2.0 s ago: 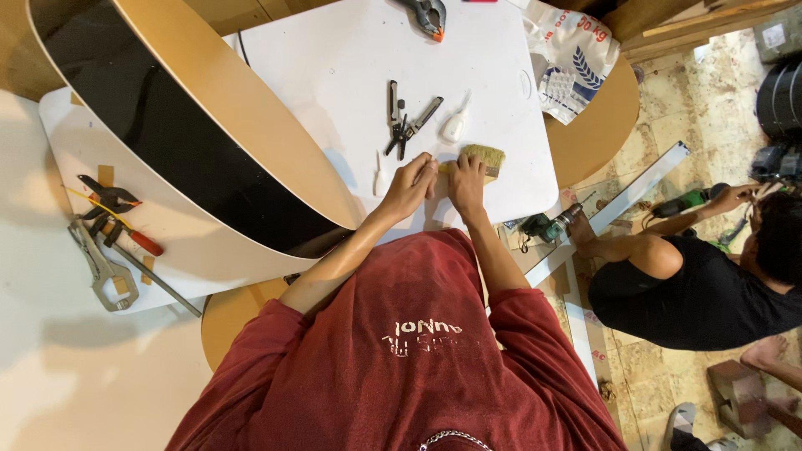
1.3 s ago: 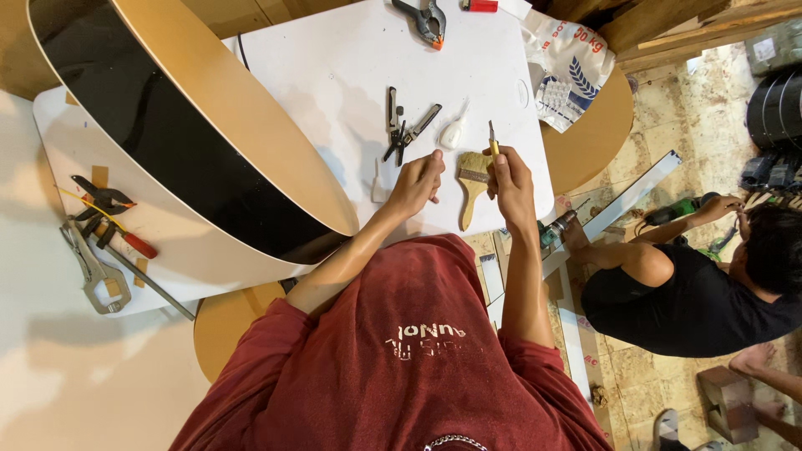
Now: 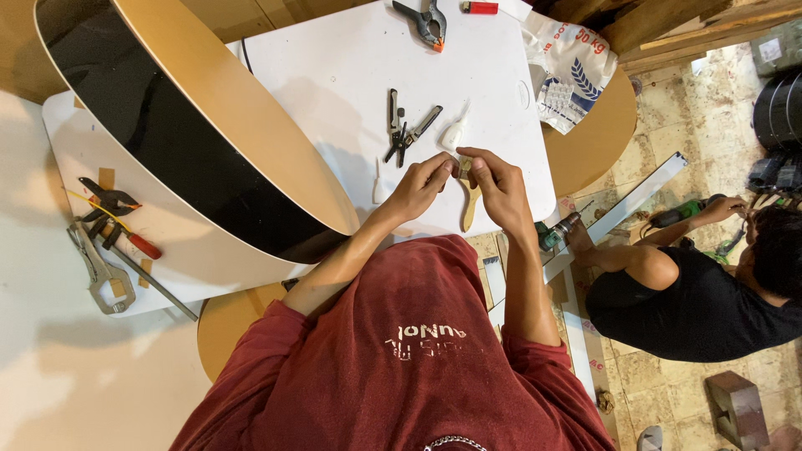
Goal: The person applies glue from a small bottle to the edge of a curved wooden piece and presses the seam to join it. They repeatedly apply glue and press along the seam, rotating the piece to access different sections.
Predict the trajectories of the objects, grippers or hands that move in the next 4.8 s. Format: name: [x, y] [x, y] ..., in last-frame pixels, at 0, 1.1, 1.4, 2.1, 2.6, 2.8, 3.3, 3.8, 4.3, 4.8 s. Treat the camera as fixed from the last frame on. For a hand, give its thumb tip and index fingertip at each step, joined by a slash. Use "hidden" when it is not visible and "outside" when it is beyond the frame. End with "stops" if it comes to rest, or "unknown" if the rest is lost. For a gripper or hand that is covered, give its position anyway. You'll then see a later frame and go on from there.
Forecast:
yellow utility knife: [469, 169] [466, 166] [465, 166] [470, 164] [530, 191] [550, 172] [492, 183] [442, 193] [397, 202] [397, 202]
white glue bottle with long nozzle: hidden hidden hidden hidden hidden hidden hidden hidden [319, 127] [210, 101]
left hand: [448, 164]/[456, 175] [449, 165]/[457, 177] [448, 166]/[455, 178] [450, 167]/[456, 180] [452, 164]/[457, 176] [453, 173]/[459, 187] [446, 171]/[457, 173] [429, 164]/[446, 159] [143, 157]/[154, 139] [133, 119]/[107, 90]
right hand: [476, 157]/[457, 149] [460, 162]/[452, 150] [460, 162]/[453, 153] [461, 163]/[452, 153] [465, 157]/[459, 149] [517, 118]/[516, 106] [428, 163]/[423, 155] [441, 190]/[428, 165] [290, 135]/[319, 145] [170, 105]/[203, 104]

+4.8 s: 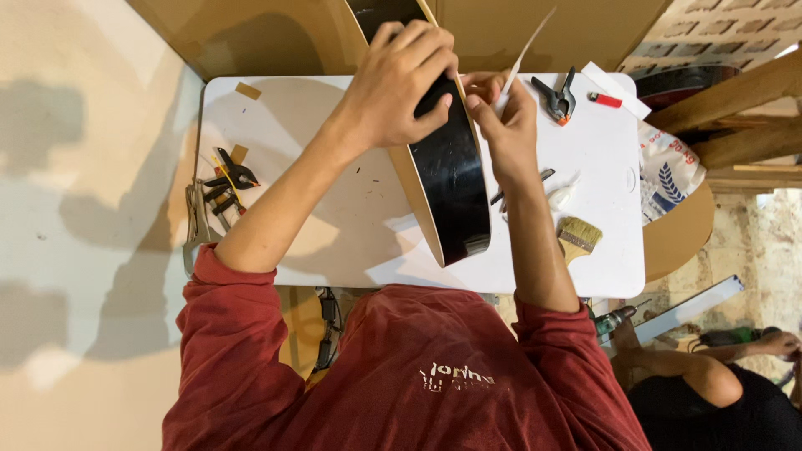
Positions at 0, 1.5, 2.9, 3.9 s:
black-sided wooden guitar body: [435, 138] [417, 129] [422, 120] [419, 115]
white glue bottle with long nozzle: [501, 103] [479, 96] [562, 150] [528, 136]
left hand: [452, 100]/[446, 74] [413, 94]/[444, 64] [423, 67]/[443, 60] [417, 53]/[438, 47]
right hand: [465, 98]/[493, 104] [445, 93]/[476, 95] [556, 162]/[529, 129] [532, 156]/[508, 116]

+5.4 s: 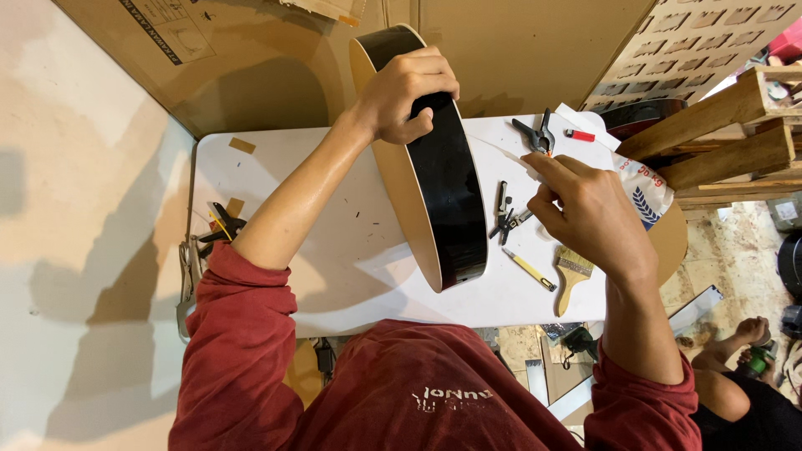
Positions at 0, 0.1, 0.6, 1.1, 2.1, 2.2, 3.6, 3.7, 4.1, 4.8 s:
black-sided wooden guitar body: [432, 163] [432, 163] [431, 162] [431, 162] [435, 164] [436, 163] [459, 166] [451, 167] [415, 188] [395, 188]
thin wooden guitar panel: hidden hidden hidden hidden hidden hidden [496, 148] [491, 150] [477, 173] [472, 177]
white glue bottle with long nozzle: [539, 173] [539, 173] [555, 145] [479, 102] [470, 78] [469, 77] [532, 89] [529, 95] [524, 106] [516, 132]
left hand: [441, 109]/[453, 102] [441, 109]/[453, 101] [440, 109]/[452, 103] [438, 111]/[450, 104] [430, 125]/[439, 77] [428, 127]/[439, 77] [467, 144]/[472, 106] [454, 151]/[462, 110] [402, 169]/[413, 132] [386, 172]/[388, 136]
right hand: [550, 192]/[525, 165] [550, 193]/[526, 168] [527, 149]/[532, 129] [456, 120]/[467, 87] [447, 94]/[459, 66] [441, 88]/[456, 61] [503, 96]/[526, 72] [504, 100]/[521, 80] [500, 113]/[513, 88] [495, 144]/[508, 119]

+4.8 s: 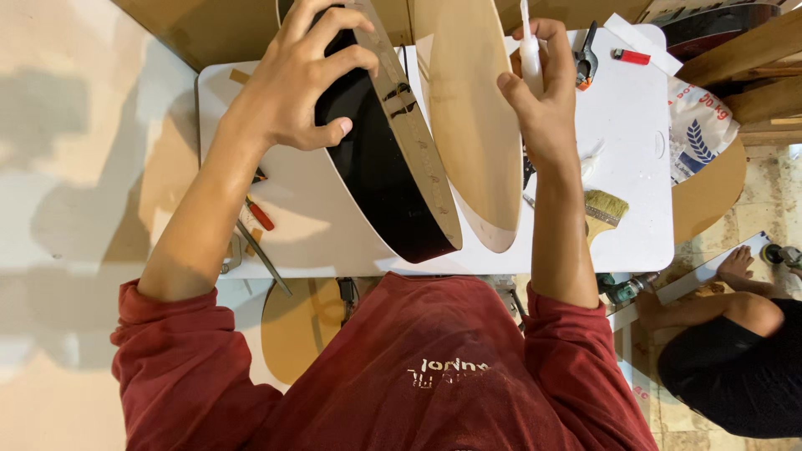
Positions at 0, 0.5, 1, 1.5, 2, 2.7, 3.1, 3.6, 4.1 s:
black-sided wooden guitar body: [376, 140] [382, 128] [431, 105] [435, 104] [415, 105] [419, 103] [422, 102] [426, 103] [425, 109]
thin wooden guitar panel: [474, 123] [479, 100] [472, 85] [469, 89] [442, 91] [448, 83] stops
white glue bottle with long nozzle: [531, 63] [530, 50] [503, 43] [482, 40] [442, 43] [448, 36] [460, 34] [477, 27] [476, 26]
left hand: [360, 122]/[369, 72] [387, 124]/[404, 36] [465, 110]/outside [466, 110]/outside [452, 103]/outside [455, 106]/outside [457, 109]/outside [458, 110]/outside [458, 103]/outside
right hand: [505, 79]/[522, 45] [500, 60]/[522, 32] [478, 51]/[476, 18] [464, 42]/outside [430, 43]/[417, 8] [438, 38]/[431, 0] [452, 39]/[431, 14] [448, 36]/[460, 35] [442, 39]/[462, 32]

